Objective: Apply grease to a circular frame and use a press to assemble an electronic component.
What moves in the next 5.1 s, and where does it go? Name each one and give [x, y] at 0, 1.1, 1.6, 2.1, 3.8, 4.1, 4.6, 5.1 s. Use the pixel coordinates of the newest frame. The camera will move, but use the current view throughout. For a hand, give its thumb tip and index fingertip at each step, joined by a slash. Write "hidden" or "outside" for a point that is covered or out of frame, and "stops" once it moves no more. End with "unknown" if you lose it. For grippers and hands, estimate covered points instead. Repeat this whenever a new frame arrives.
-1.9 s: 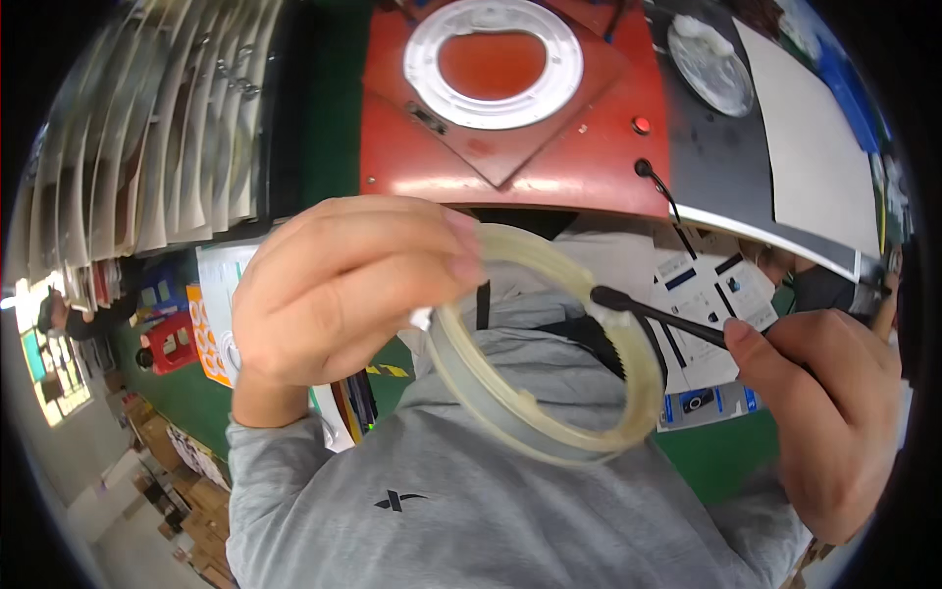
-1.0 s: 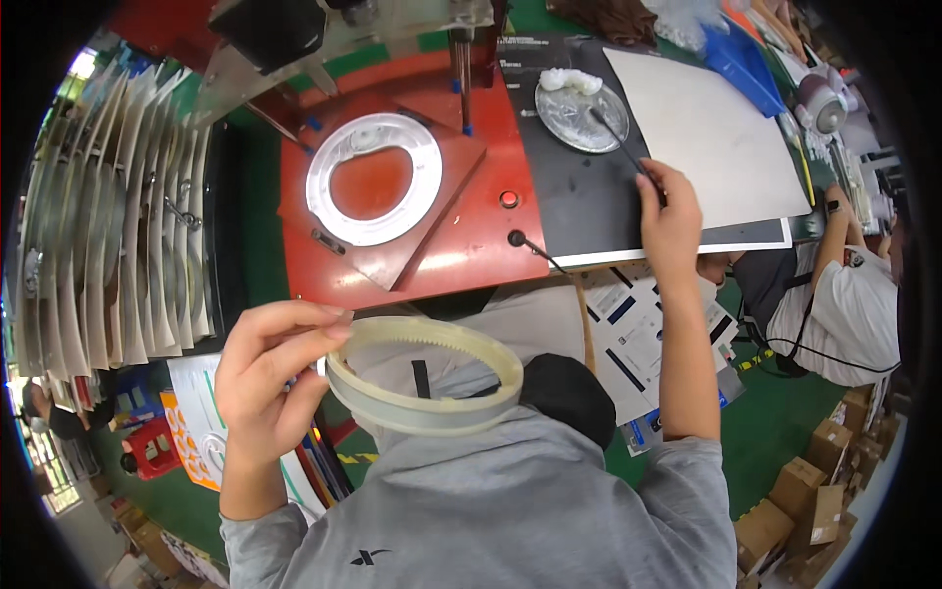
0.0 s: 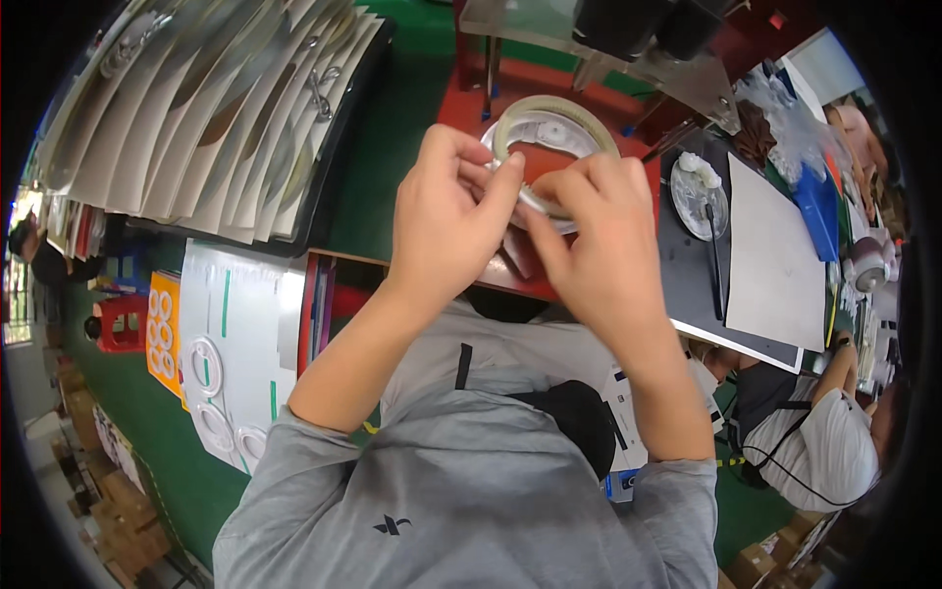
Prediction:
translucent toothed ring with metal clasp: [555, 162] [550, 149] [552, 139] [546, 147] [558, 150] stops
left hand: [518, 162]/[485, 162] [577, 198]/[553, 146] [578, 186]/[548, 142] [525, 183]/[526, 150] [529, 207]/[537, 197] [499, 210]/[505, 199] [496, 209]/[499, 200] [492, 229]/[512, 197]

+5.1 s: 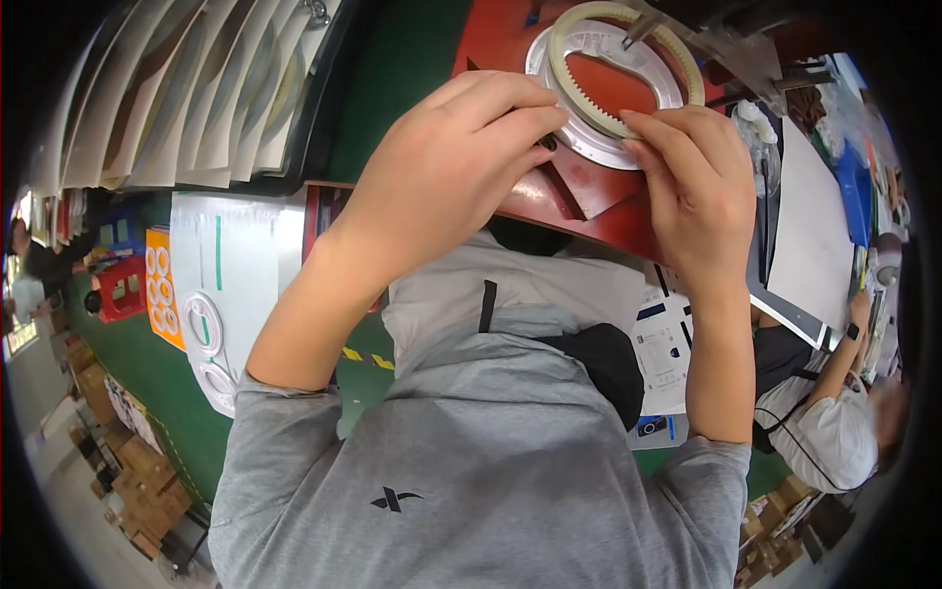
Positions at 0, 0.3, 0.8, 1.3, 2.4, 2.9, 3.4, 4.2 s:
translucent toothed ring with metal clasp: [624, 71] [622, 83] [612, 92] [614, 94] [604, 92] [598, 92] [617, 172] [805, 252]
white circular housing: [606, 94] [606, 94] [606, 94] [606, 94] [602, 97] [594, 95] [618, 173] [807, 253]
left hand: [538, 157]/[566, 120] [524, 160]/[558, 119] [534, 118]/[529, 87] [550, 71]/[560, 46] [561, 64]/[531, 34] [556, 75]/[535, 74] [538, 193]/[545, 158] [220, 312]/[199, 308]
right hand: [636, 146]/[635, 121] [617, 155]/[619, 130] [602, 154]/[605, 132] [601, 158]/[602, 135] unknown

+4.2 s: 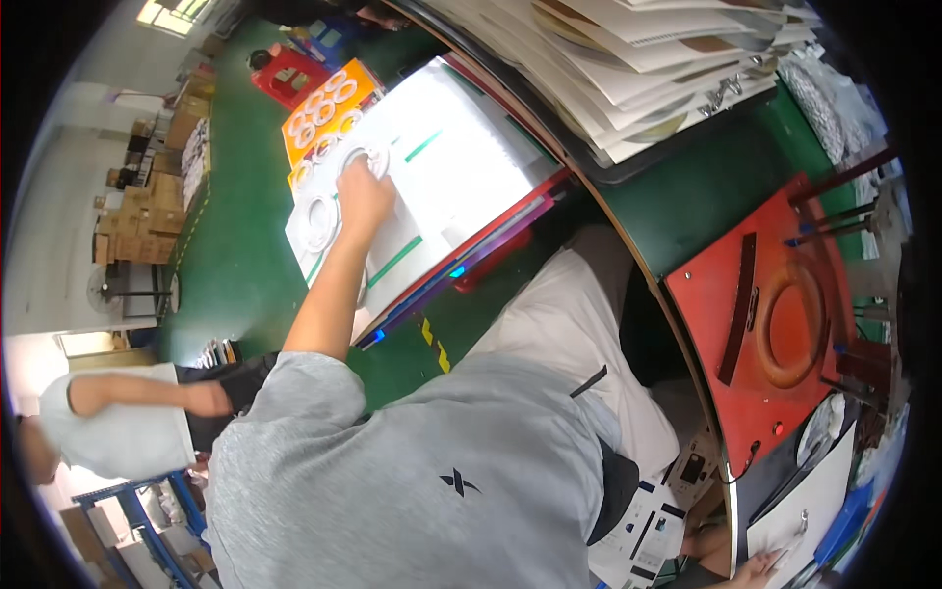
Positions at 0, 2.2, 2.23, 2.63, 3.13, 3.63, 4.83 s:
translucent toothed ring with metal clasp: [787, 542] [789, 576] [789, 576] [789, 576] [789, 576] [789, 576] hidden
white circular housing: [787, 545] [787, 578] [787, 578] [787, 578] [787, 578] [787, 578] hidden
black grease brush: [794, 483] [794, 483] [794, 483] [794, 483] [794, 483] [794, 483] [827, 467]
white circular housing: [365, 163] [789, 312] stops
translucent toothed ring with metal clasp: hidden hidden hidden hidden [696, 404] [711, 460] [708, 391]
right hand: [776, 563]/[779, 567] [673, 411]/[692, 395] [672, 411]/[690, 396] [694, 410]/[707, 384] [721, 468]/[733, 425] [722, 488]/[741, 489] [822, 476]/[822, 477]

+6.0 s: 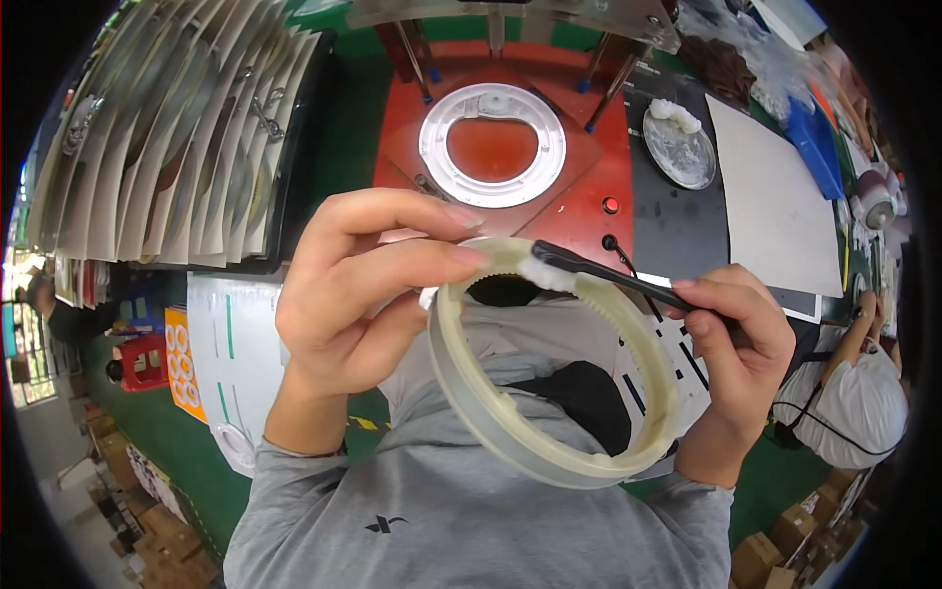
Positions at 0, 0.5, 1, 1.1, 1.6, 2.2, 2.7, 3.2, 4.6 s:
black grease brush: [626, 281] [631, 324] [636, 433] [735, 254] [708, 204] [700, 203] stops
translucent toothed ring with metal clasp: [553, 362] [518, 386] [544, 396] [540, 376] [485, 309] [514, 150] [494, 115] [500, 124] [444, 129]
left hand: [432, 285]/[465, 247] [402, 316]/[425, 285] [484, 415]/[512, 414] [466, 382]/[494, 367] [386, 299]/[398, 254] [453, 153]/[433, 145] [447, 152]/[432, 158] [518, 155]/[507, 119] [512, 163]/[500, 122]
right hand: [682, 317]/[681, 285] [716, 378]/[707, 328] [716, 397]/[694, 377] [763, 282]/[737, 262] [717, 227]/[723, 214] [465, 215]/[475, 176] [509, 169]/[521, 147] [769, 99]/[748, 76] [841, 152]/[846, 117]

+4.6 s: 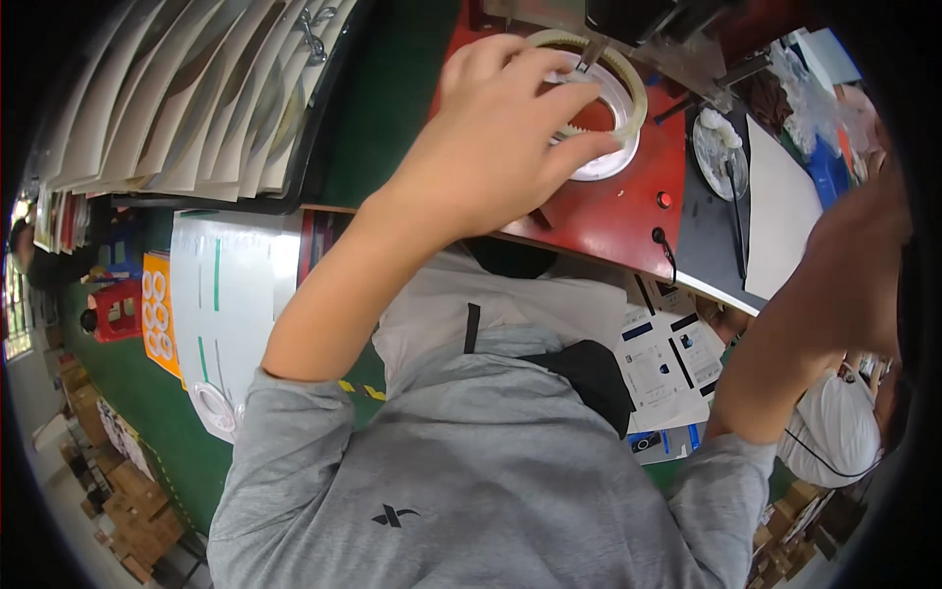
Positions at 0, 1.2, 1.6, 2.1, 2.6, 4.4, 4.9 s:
translucent toothed ring with metal clasp: [578, 91] [640, 100] [639, 102] [642, 104] [626, 101] [593, 110] [602, 117]
left hand: [640, 153]/[638, 108] [540, 125]/[552, 113] [588, 157]/[600, 147] [563, 155]/[571, 145] [547, 176]/[573, 154] [578, 94]/[593, 74] [573, 93]/[578, 80]

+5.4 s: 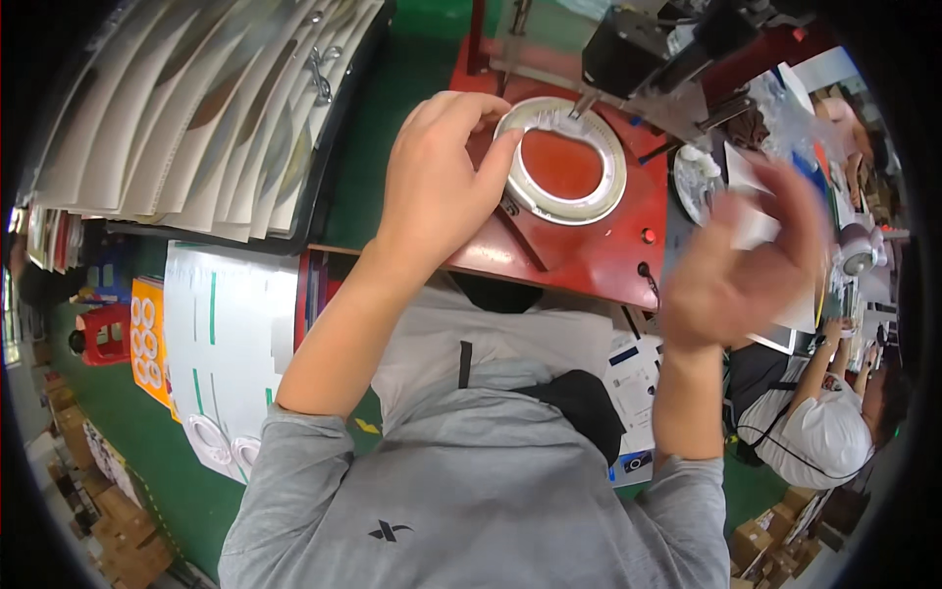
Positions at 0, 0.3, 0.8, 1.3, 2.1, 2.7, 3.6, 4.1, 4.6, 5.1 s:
white circular housing: [559, 162] [556, 161] [548, 179] [652, 285] [775, 250] [792, 289] stops
translucent toothed ring with metal clasp: [559, 159] [556, 158] [548, 175] [651, 283] [772, 249] [790, 286] stops
white circular housing: [249, 455] [249, 455] [249, 455] [249, 455] [258, 470] [306, 364] [559, 160] [565, 168] stops
left hand: [521, 137]/[506, 109] [514, 138]/[491, 111] [518, 173]/[501, 167] [562, 336]/[573, 299] [269, 447]/[263, 470] [320, 389]/[321, 352] [414, 317]/[433, 270] unknown

